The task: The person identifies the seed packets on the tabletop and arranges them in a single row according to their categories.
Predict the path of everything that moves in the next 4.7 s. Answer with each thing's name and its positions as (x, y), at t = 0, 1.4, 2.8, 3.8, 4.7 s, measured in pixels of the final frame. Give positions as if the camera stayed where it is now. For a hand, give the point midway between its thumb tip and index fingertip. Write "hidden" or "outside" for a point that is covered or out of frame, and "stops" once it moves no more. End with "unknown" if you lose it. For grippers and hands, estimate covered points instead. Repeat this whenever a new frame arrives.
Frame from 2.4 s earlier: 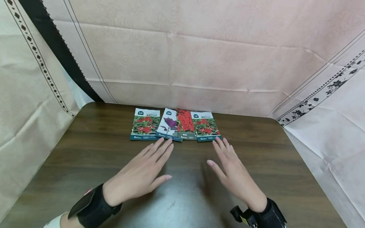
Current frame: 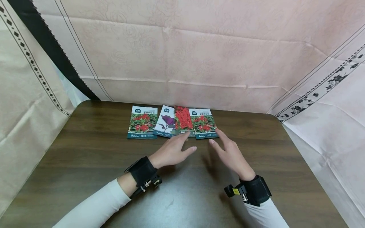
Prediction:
left hand: (192, 139) (192, 134) (193, 131) (199, 130) (196, 133)
right hand: (212, 135) (212, 127) unknown

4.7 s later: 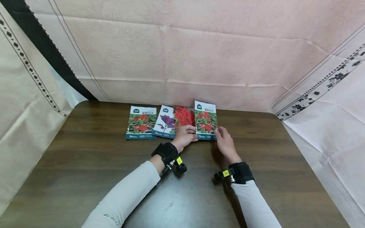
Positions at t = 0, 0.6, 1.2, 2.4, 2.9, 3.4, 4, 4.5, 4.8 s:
white-topped seed packet with red flowers and green leaves: (206, 120) (204, 120) (199, 124) (181, 132) (176, 135) (171, 138) (162, 142) (155, 146) (150, 150)
left hand: (196, 133) (190, 134) (185, 138) (164, 148) (159, 152) (155, 154) (145, 148) (139, 152) (136, 151)
right hand: (216, 128) (216, 131) (212, 135) (195, 140) (191, 143) (186, 146) (178, 148) (170, 152) (165, 155)

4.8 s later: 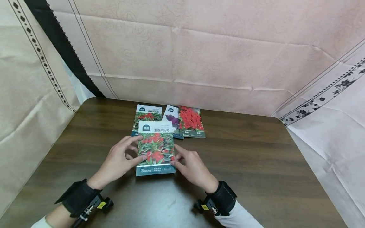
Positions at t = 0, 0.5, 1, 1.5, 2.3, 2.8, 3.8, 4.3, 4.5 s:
white-topped seed packet with red flowers and green leaves: (156, 148) (152, 152) (149, 155) (145, 162) (140, 171) stops
left hand: (143, 148) (139, 150) (137, 152) (134, 158) (132, 167) (133, 168) (132, 167) (134, 166) (135, 164)
right hand: (171, 153) (166, 158) (164, 161) (160, 168) (155, 177) (154, 177) (153, 177) (153, 177) (155, 174)

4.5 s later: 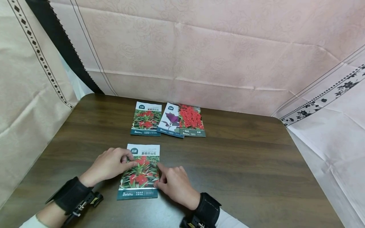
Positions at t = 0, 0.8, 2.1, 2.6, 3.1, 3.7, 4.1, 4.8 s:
left hand: (134, 163) (140, 157) (160, 146) (165, 143) (169, 141) (171, 139) (172, 137) (174, 134)
right hand: (154, 174) (163, 162) (187, 142) (188, 140) (190, 138) (193, 136) (196, 134) (197, 134)

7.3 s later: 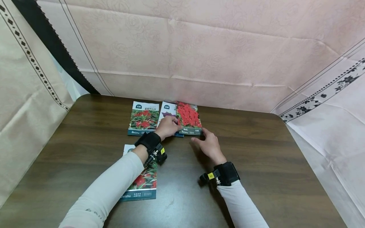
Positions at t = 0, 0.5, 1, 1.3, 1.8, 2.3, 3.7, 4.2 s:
red salvia seed packet: (189, 118) (191, 118) (192, 118) (192, 119) (192, 123) (190, 129) (177, 142) (175, 147)
left hand: (180, 125) (180, 125) (180, 126) (179, 127) (177, 129) (173, 134) (161, 153) (159, 150)
right hand: (196, 133) (196, 132) (197, 132) (201, 129) (204, 126) (203, 127) (191, 135) (189, 138)

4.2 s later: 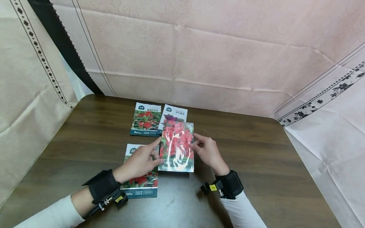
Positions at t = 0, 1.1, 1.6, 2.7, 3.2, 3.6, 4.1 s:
red salvia seed packet: (177, 146) (173, 159) (172, 165) (169, 170) stops
left hand: (162, 149) (158, 163) (158, 168) (156, 173) (156, 173) (157, 170) (158, 175)
right hand: (190, 139) (185, 152) (184, 157) (181, 162) (180, 164) stops

